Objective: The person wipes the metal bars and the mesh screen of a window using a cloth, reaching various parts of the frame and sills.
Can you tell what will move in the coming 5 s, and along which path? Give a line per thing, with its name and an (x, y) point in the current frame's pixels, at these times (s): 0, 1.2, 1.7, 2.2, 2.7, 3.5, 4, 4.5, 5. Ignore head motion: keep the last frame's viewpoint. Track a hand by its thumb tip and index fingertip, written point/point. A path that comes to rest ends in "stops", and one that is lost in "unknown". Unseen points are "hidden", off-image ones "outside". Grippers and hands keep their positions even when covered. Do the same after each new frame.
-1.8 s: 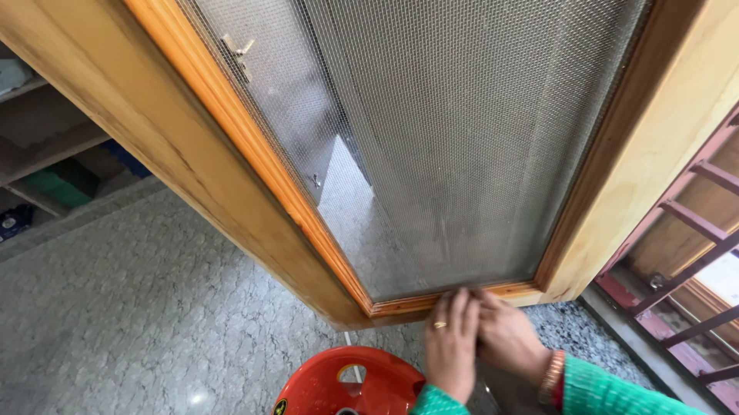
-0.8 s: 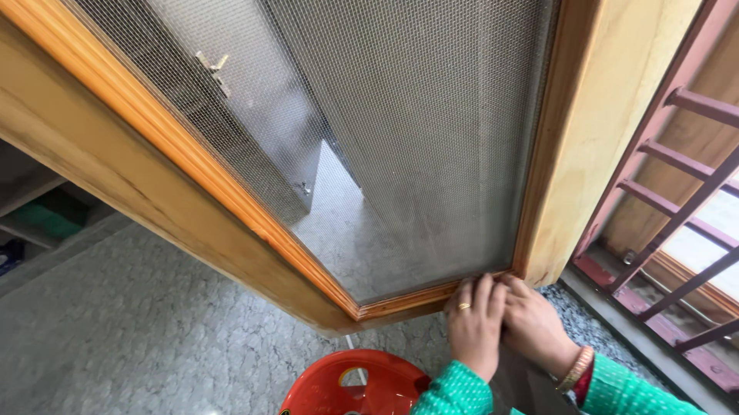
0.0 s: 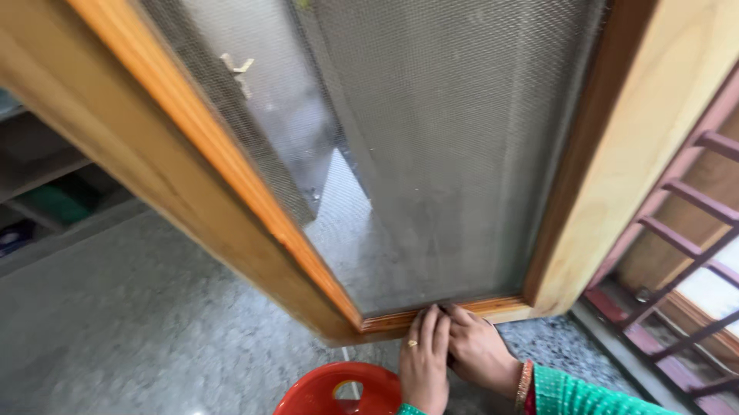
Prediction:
beige cloth with dark stripe: (453, 317) (411, 326) (383, 322) (489, 314) (508, 296) (568, 286) (606, 186) (588, 243) (627, 161)
left hand: (442, 347)/(442, 314) (380, 348)/(376, 314) (368, 344)/(365, 311) (479, 323)/(484, 294) (493, 313)/(507, 281) (561, 301)/(580, 276) (626, 222)/(657, 189) (600, 273)/(625, 250) (619, 204)/(661, 164)
right hand: (449, 354)/(437, 330) (390, 355)/(378, 340) (382, 349)/(371, 328) (486, 338)/(474, 312) (505, 326)/(494, 291) (568, 316)/(559, 280) (608, 222)/(633, 185) (612, 280)/(615, 246) (598, 205)/(632, 167)

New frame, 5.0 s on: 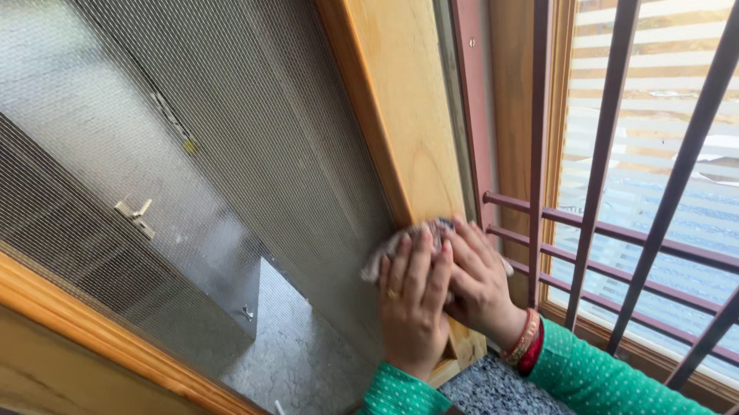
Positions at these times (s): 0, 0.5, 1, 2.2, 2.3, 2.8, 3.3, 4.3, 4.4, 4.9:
beige cloth with dark stripe: (430, 248) (435, 299) (409, 259) (385, 380) (390, 386) (333, 413) outside (396, 410) outside outside
left hand: (436, 286)/(445, 248) (453, 330)/(455, 303) (390, 280)/(397, 249) outside/(341, 400) outside/(348, 406) outside outside outside/(362, 410) outside outside
right hand: (431, 286)/(436, 251) (457, 330)/(451, 305) (404, 284)/(399, 258) (379, 414)/(352, 404) outside/(353, 408) outside outside outside/(370, 414) outside outside

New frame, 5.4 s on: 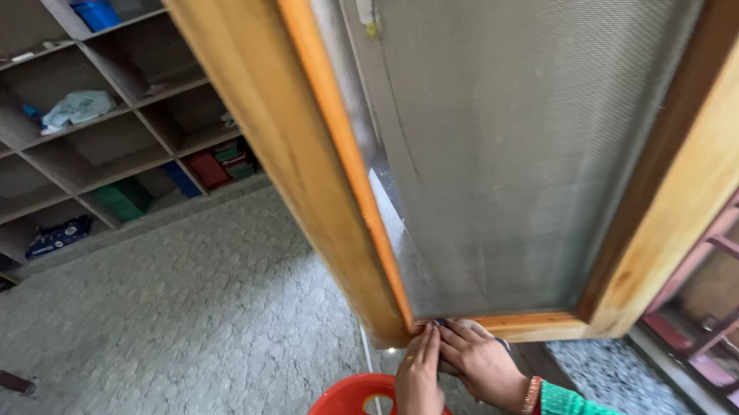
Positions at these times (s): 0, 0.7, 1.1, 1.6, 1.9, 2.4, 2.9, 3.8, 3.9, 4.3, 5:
beige cloth with dark stripe: (464, 334) (424, 234) (469, 282) (478, 300) (474, 289) (473, 306) (555, 308) outside outside (674, 310) outside
left hand: (429, 362)/(433, 325) (368, 242)/(353, 205) (407, 281)/(407, 247) (445, 244)/(425, 201) (433, 258)/(420, 220) (399, 288)/(400, 250) (418, 319)/(416, 275) (578, 376)/(597, 329) (582, 375)/(600, 331) (607, 366)/(626, 326) outside
right hand: (452, 365)/(434, 335) (391, 261)/(372, 240) (429, 316)/(410, 304) (436, 333)/(420, 318) (429, 325)/(415, 311) (432, 333)/(415, 316) (534, 335)/(503, 317) (733, 258)/outside (733, 259)/outside (663, 337)/(704, 307) outside

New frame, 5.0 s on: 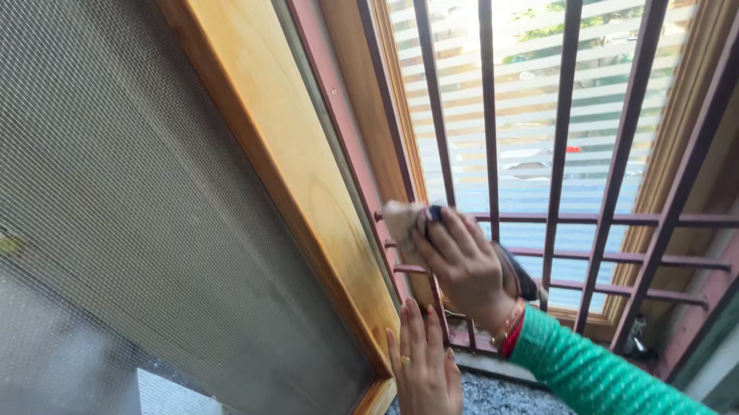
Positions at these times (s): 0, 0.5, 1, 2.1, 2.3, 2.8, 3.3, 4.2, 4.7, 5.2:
beige cloth with dark stripe: (421, 231) (452, 302) (383, 143) (431, 169) (435, 206) (495, 65) (475, 211) (470, 234) (524, 161) (520, 189)
left hand: (451, 359)/(429, 312) (456, 364)/(435, 324) (444, 358)/(423, 322) (465, 344)/(454, 315) (467, 343)/(456, 312) (475, 344)/(465, 314) (480, 350)/(475, 317) (481, 352)/(474, 318) (497, 346)/(489, 310) (503, 346)/(495, 309)
right hand: (427, 247)/(415, 225) (472, 328)/(454, 298) (380, 164)/(353, 135) (426, 205)/(420, 178) (439, 236)/(427, 213) (479, 114)/(497, 60) (470, 234)/(468, 215) (467, 259)/(461, 236) (524, 198)/(545, 158) (511, 214)/(517, 188)

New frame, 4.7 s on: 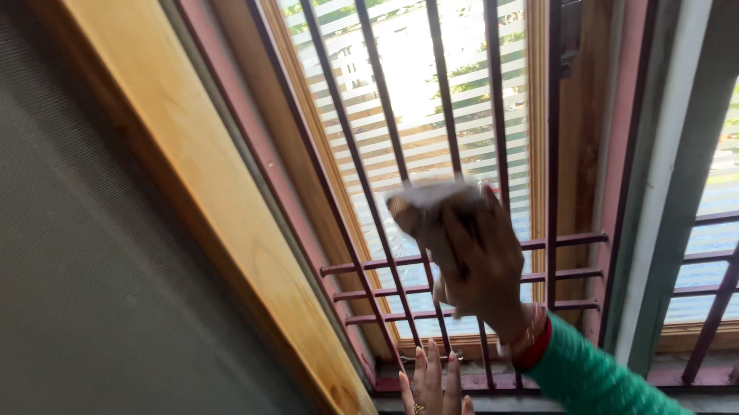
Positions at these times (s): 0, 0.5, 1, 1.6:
beige cloth with dark stripe: (434, 213) (443, 236) (445, 216) (459, 291)
right hand: (442, 244)/(448, 209) (441, 259)/(440, 236) (444, 239)/(447, 207) (465, 312)/(467, 292)

